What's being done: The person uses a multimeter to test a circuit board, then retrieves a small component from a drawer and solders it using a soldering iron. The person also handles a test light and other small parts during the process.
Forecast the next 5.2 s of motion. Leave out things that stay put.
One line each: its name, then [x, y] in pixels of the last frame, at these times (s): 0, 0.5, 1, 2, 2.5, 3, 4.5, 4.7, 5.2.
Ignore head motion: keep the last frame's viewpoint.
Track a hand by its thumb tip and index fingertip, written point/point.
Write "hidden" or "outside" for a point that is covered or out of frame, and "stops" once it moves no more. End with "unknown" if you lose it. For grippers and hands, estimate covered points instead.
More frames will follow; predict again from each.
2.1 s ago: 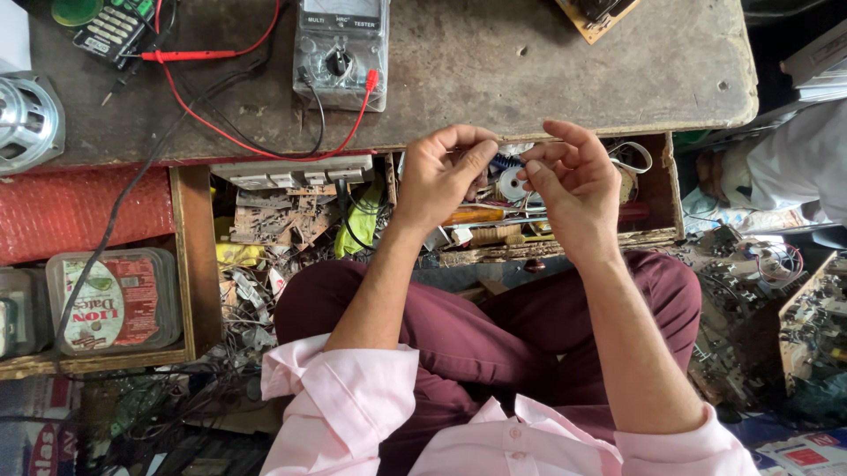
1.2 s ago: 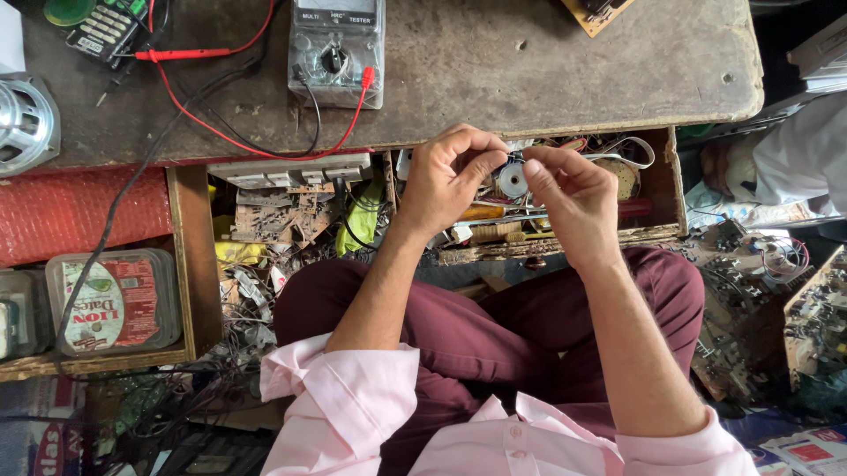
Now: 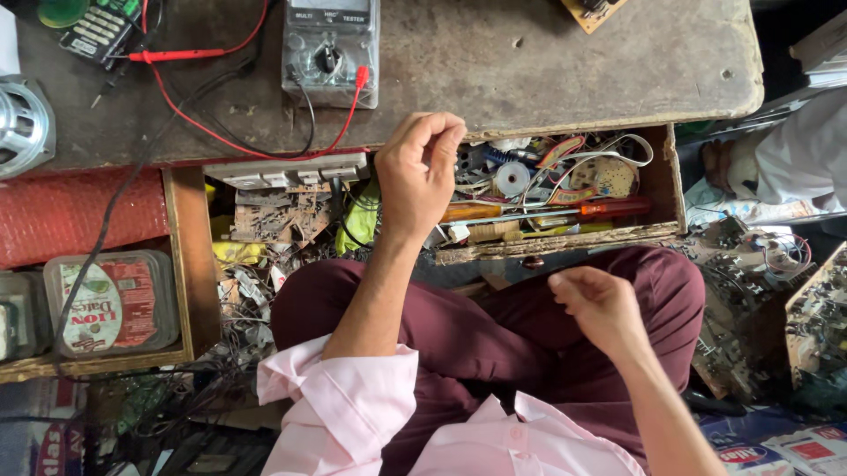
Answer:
wooden tool drawer with knob: [543, 196] [547, 189] [530, 155] [499, 159] [518, 161] stops
thin coiled solder wire: [468, 131] [464, 125] [449, 125] [401, 97] stops
small round flux tin: hidden hidden hidden hidden hidden hidden [558, 232] [531, 215] [522, 160]
round green tin lid: [61, 11] [61, 11] [61, 11] hidden hidden hidden [595, 223] [586, 193] [564, 76]
left hand: [458, 127]/[455, 125] [449, 137]/[452, 126] [436, 126]/[439, 122] unknown
right hand: [554, 280]/[553, 279] [540, 226]/[547, 234] [526, 185]/[538, 176] [489, 188]/[509, 174] [487, 195]/[506, 183] [485, 205]/[497, 191] [582, 262]/[591, 185] [585, 223]/[585, 157] [582, 118]/[592, 84]

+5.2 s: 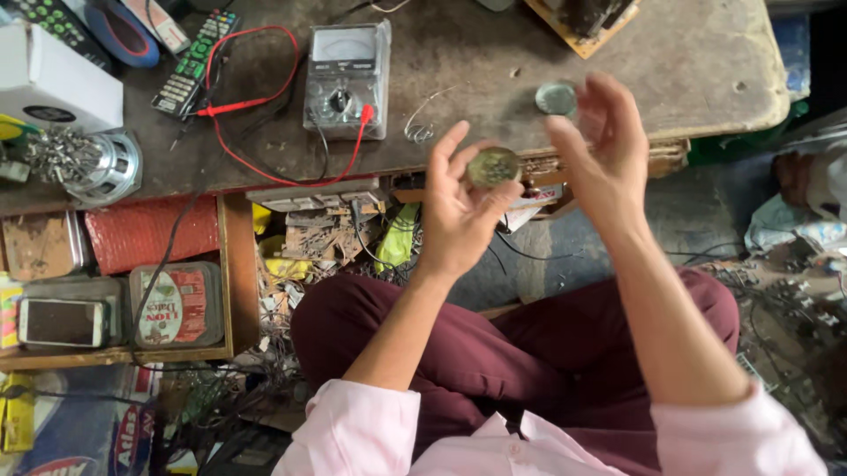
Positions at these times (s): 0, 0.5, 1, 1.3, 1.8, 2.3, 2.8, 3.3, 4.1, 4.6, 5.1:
thin coiled solder wire: [417, 123] [417, 123] [445, 84] [449, 84] [457, 84] [457, 83] [461, 92] [439, 73] [432, 77] [433, 68] outside
small round flux tin: [492, 168] [563, 199] [572, 188] [532, 128] [489, 90] [488, 89] [485, 92] [460, 111] stops
grey analog multimeter: [347, 79] [347, 79] [347, 79] [351, 83] [326, 76] stops
left hand: [516, 187]/[469, 123] [496, 192]/[471, 155] [437, 91]/[432, 81] [435, 82]/[429, 85] [444, 76]/[439, 77] [444, 84]/[435, 86] [447, 84]/[442, 90] [421, 74]/[421, 79] [418, 80]/[418, 86] [427, 71]/[426, 78] outside/[423, 2]
right hand: [566, 127]/[579, 94] [567, 215]/[568, 166] [551, 212]/[578, 157] [511, 151]/[537, 96] [470, 110]/[493, 58] [471, 112]/[493, 59] [466, 115]/[488, 63] [488, 136]/[518, 95] [505, 217]/[503, 226] [528, 208]/[518, 204] [623, 293]/[630, 266]

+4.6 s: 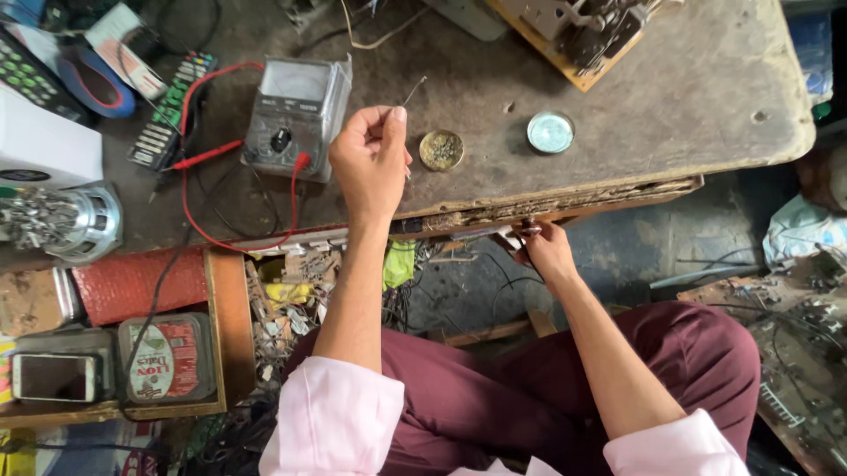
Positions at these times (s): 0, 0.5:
thin coiled solder wire: [410, 95] [409, 3]
left hand: [399, 107]/[400, 113] [402, 11]/[394, 23]
right hand: [528, 228]/[518, 223] [629, 342]/[636, 309]

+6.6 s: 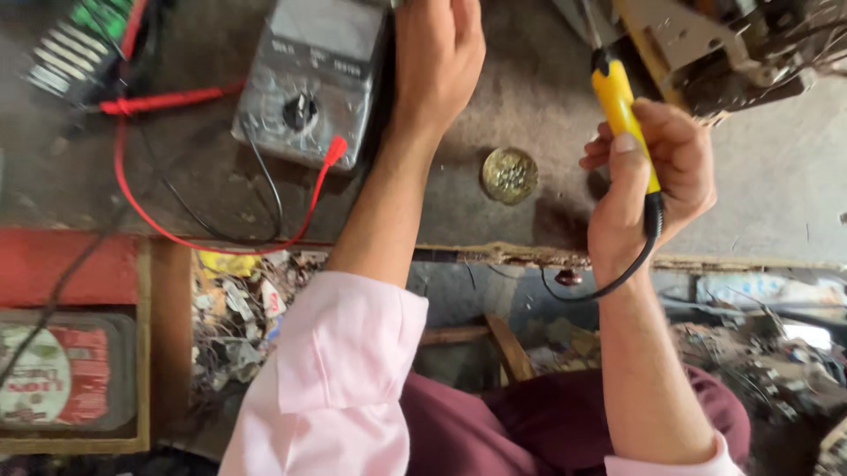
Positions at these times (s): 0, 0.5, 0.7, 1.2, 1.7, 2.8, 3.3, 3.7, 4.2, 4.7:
yellow soldering iron: [617, 106] [610, 109] [611, 109] [611, 102] [602, 103] [589, 109] [584, 104] [583, 102] [591, 103] [584, 102]
left hand: outside outside outside outside outside outside outside stops
right hand: [634, 137]/[637, 121] [623, 138]/[628, 116] [624, 136]/[630, 115] [627, 133]/[630, 111] [618, 136]/[623, 115] [602, 146]/[606, 123] [595, 142]/[598, 118] [595, 140]/[598, 118] [601, 142]/[604, 116] [594, 141]/[597, 119]

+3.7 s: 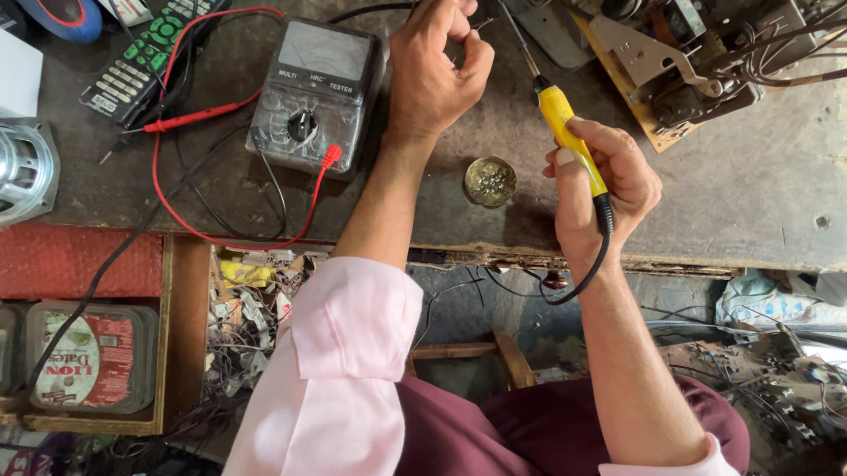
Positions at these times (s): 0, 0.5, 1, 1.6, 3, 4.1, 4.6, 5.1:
yellow soldering iron: [559, 116] [566, 117] [560, 117] [557, 117] [561, 117] [572, 125] [576, 122] [554, 135]
left hand: [470, 35]/[472, 7] [467, 33]/outside [469, 33]/[461, 31] [469, 33]/[468, 18] [473, 19]/[461, 20] [455, 5]/outside [469, 6]/outside [462, 14]/outside
right hand: [572, 150]/[573, 130] [577, 152]/[578, 128] [571, 151]/[572, 131] [572, 152]/[572, 129] [574, 154]/[574, 131] [584, 158]/[587, 139] [586, 155]/[591, 134] [564, 168]/[576, 145]

